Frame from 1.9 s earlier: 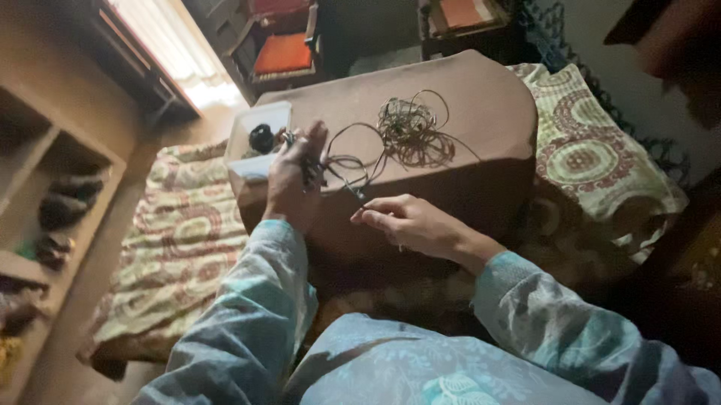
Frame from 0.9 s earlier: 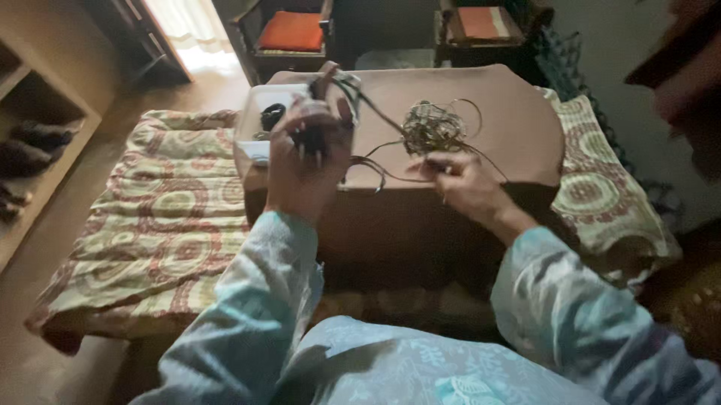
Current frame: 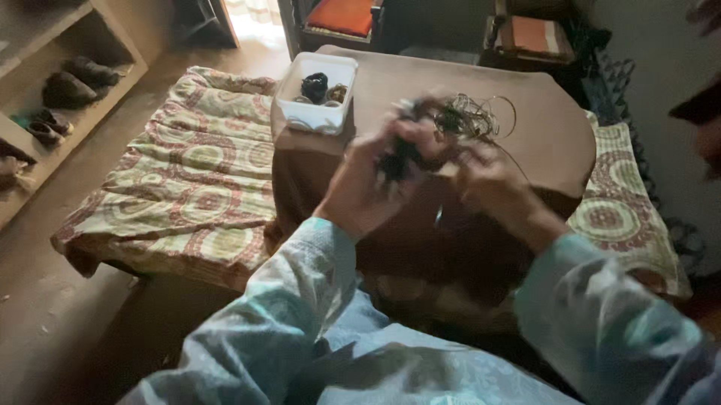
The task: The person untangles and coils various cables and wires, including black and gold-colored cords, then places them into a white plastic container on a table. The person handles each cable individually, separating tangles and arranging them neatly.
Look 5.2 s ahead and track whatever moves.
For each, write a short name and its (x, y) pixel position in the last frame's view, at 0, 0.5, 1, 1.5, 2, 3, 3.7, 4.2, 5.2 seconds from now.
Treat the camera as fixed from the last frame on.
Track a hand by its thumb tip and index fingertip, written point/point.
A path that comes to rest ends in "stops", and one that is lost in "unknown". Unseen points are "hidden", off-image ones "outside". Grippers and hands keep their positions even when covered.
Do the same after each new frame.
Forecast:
black cable: (399, 152) (372, 167) (373, 129) (418, 175) (384, 149) (388, 146) (413, 223) (341, 171) (414, 202)
left hand: (397, 126)/(409, 132) (368, 150)/(374, 156) (357, 108)/(378, 109) (420, 167)/(418, 184) (361, 108)/(396, 114) (365, 107)/(388, 108) (431, 186)/(446, 207) (347, 150)/(359, 160) (399, 150)/(408, 171)
right hand: (459, 158)/(443, 149) (424, 170)/(421, 186) (420, 171)/(412, 187) (442, 175)/(438, 178) (449, 173)/(437, 189) (430, 196)/(414, 210) (444, 179)/(432, 187) (392, 220)/(384, 238) (433, 162)/(405, 147)

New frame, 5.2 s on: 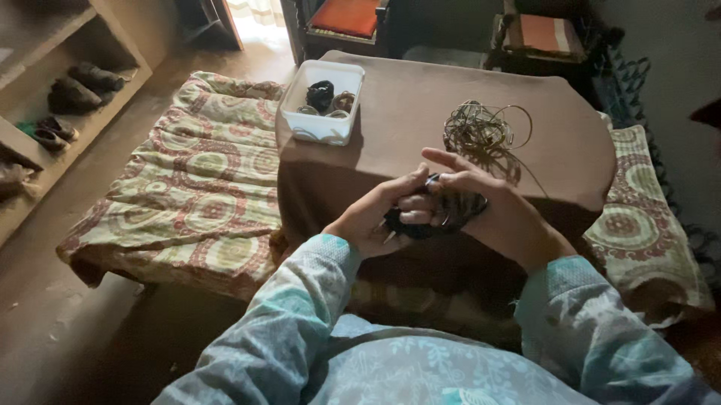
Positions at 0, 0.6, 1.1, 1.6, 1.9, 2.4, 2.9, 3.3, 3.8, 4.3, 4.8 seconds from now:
black cable: (430, 216) (433, 256) (421, 262) (440, 239) (446, 234) (441, 237) (436, 225) (430, 224) (414, 202) (357, 125) (317, 51)
left hand: (417, 161)/(425, 183) (436, 198)/(442, 227) (430, 221)/(432, 240) (422, 234)/(406, 217) (428, 235)/(411, 225) (425, 226)/(419, 228) (419, 219)/(419, 195) (425, 203)/(421, 199) (398, 187)/(388, 195) (349, 109)/(357, 124) (313, 41)/(323, 70)
right hand: (453, 175)/(424, 156) (449, 234)/(435, 246) (433, 236)/(430, 240) (451, 232)/(435, 227) (452, 223)/(444, 220) (455, 224)/(440, 225) (444, 234)/(431, 227) (437, 207)/(449, 193) (450, 189)/(457, 183) (400, 128)/(394, 136) (339, 70)/(324, 81)

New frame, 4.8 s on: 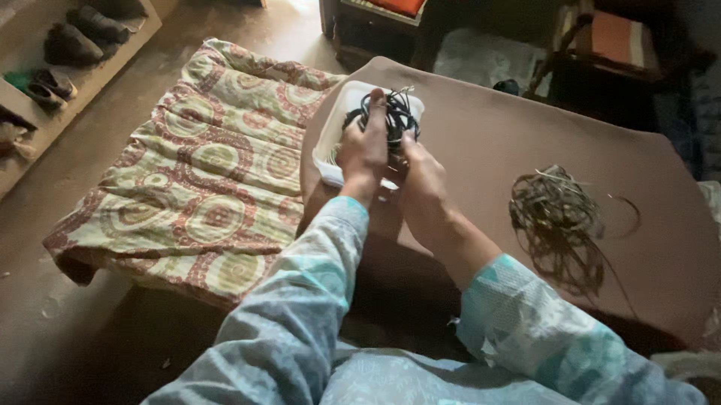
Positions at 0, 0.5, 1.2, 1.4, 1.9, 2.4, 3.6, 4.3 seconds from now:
black cable: (388, 117) (360, 102) (358, 106) (359, 108) (359, 102) (350, 102) (352, 118) (352, 118)
tangle of gold-colored cords: (554, 206) (554, 206) (554, 206) (554, 206) (554, 206) (554, 206) (554, 206) (554, 191)
left hand: (379, 90)/(382, 117) (349, 100)/(349, 124) (359, 114)/(339, 127) (360, 120)/(338, 127) (350, 112)/(341, 102) (344, 133)/(339, 111) (460, 145)/(451, 143) (559, 227)/(574, 197)
right hand: (411, 138)/(385, 143) (377, 102)/(361, 109) (365, 108)/(363, 116) (365, 116)/(364, 126) (359, 110)/(380, 93) (358, 111)/(365, 104) (490, 131)/(481, 134) (616, 220)/(653, 199)

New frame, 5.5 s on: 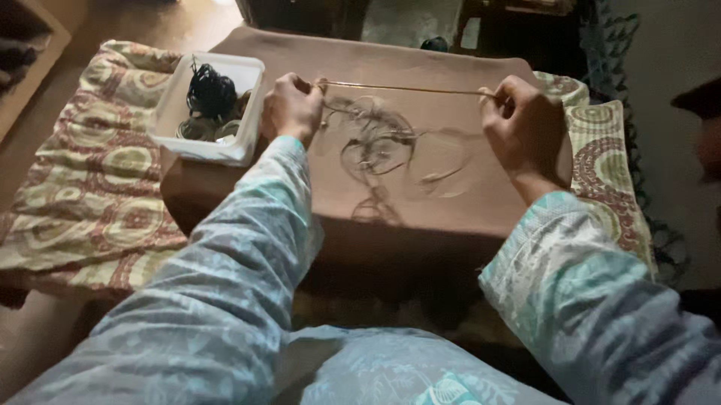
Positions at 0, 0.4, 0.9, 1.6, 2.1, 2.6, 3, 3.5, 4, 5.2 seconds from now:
tangle of gold-colored cords: (377, 137) (383, 142) (380, 141) (372, 150) (372, 150) (385, 166) (375, 123) (389, 126) (352, 130) (378, 133)
left hand: (326, 81)/(310, 91) (267, 92)/(309, 97) (270, 51)/(266, 67) (285, 163)/(285, 161) (317, 106)/(326, 103) (371, 127)/(362, 132) outside outside outside (366, 42)/(388, 43)
right hand: (487, 89)/(493, 109) (505, 95)/(495, 100) (503, 94)/(507, 108) (446, 106)/(437, 100) (405, 136)/(407, 129) (406, 146)/(405, 139) (417, 56)/(416, 51) (486, 39)/(481, 53) (424, 112)/(416, 91) (483, 118)/(469, 121)

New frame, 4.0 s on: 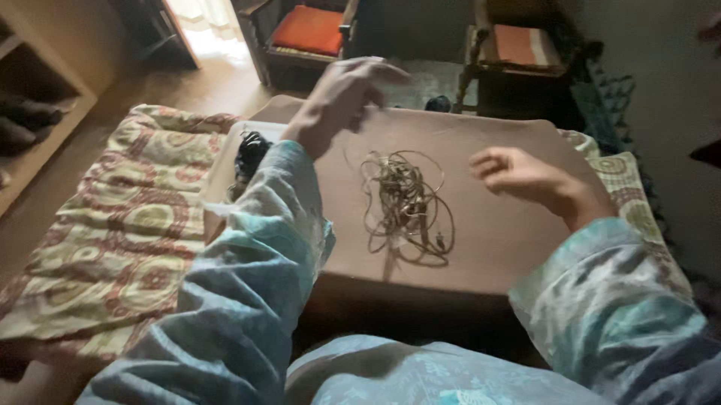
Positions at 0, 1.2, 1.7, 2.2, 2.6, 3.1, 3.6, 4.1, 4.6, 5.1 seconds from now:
tangle of gold-colored cords: (402, 200) (424, 200) (422, 202) (461, 170) (447, 176) (467, 181) (448, 221) (439, 206) stops
left hand: (376, 62)/(399, 80) (417, 123)/(436, 124) (413, 130)/(434, 146) (458, 166)/(467, 125) (410, 136)/(407, 140) (413, 150)/(427, 138) (481, 202)/(469, 192) (437, 177)/(429, 168) (433, 180)/(428, 168) (437, 175)/(421, 166)
right hand: (484, 190)/(470, 168) (550, 198)/(534, 200) (442, 153)/(432, 158) (527, 132)/(512, 153) (574, 157)/(557, 174) (585, 152)/(574, 147) (524, 137)/(507, 143) (505, 174)/(489, 181) (467, 180)/(468, 189) (463, 164)/(470, 171)

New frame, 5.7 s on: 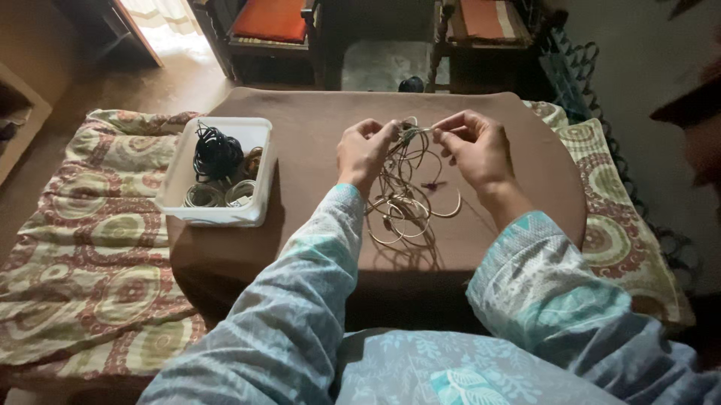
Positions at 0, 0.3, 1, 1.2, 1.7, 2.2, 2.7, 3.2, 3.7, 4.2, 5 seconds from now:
tangle of gold-colored cords: (406, 174) (409, 172) (405, 187) (406, 190) (406, 188) (406, 189) (405, 194) (401, 186) (398, 192) (390, 205) (382, 211)
left hand: (396, 123)/(390, 136) (399, 121)/(382, 126) (409, 129)/(396, 126) (419, 138)/(396, 127) (404, 136)/(395, 126) (405, 139)/(405, 126) (404, 143)/(401, 136) (395, 137)/(394, 138) (391, 137)/(386, 145) (341, 137)/(335, 132) (328, 132)/(343, 125)
right hand: (440, 133)/(437, 131) (439, 119)/(435, 119) (424, 130)/(417, 133) (424, 130)/(415, 136) (422, 136)/(416, 139) (426, 135)/(421, 141) (417, 137)/(414, 141) (415, 136)/(413, 139) (405, 145)/(407, 141) (413, 143)/(414, 140) (414, 198)/(407, 197)

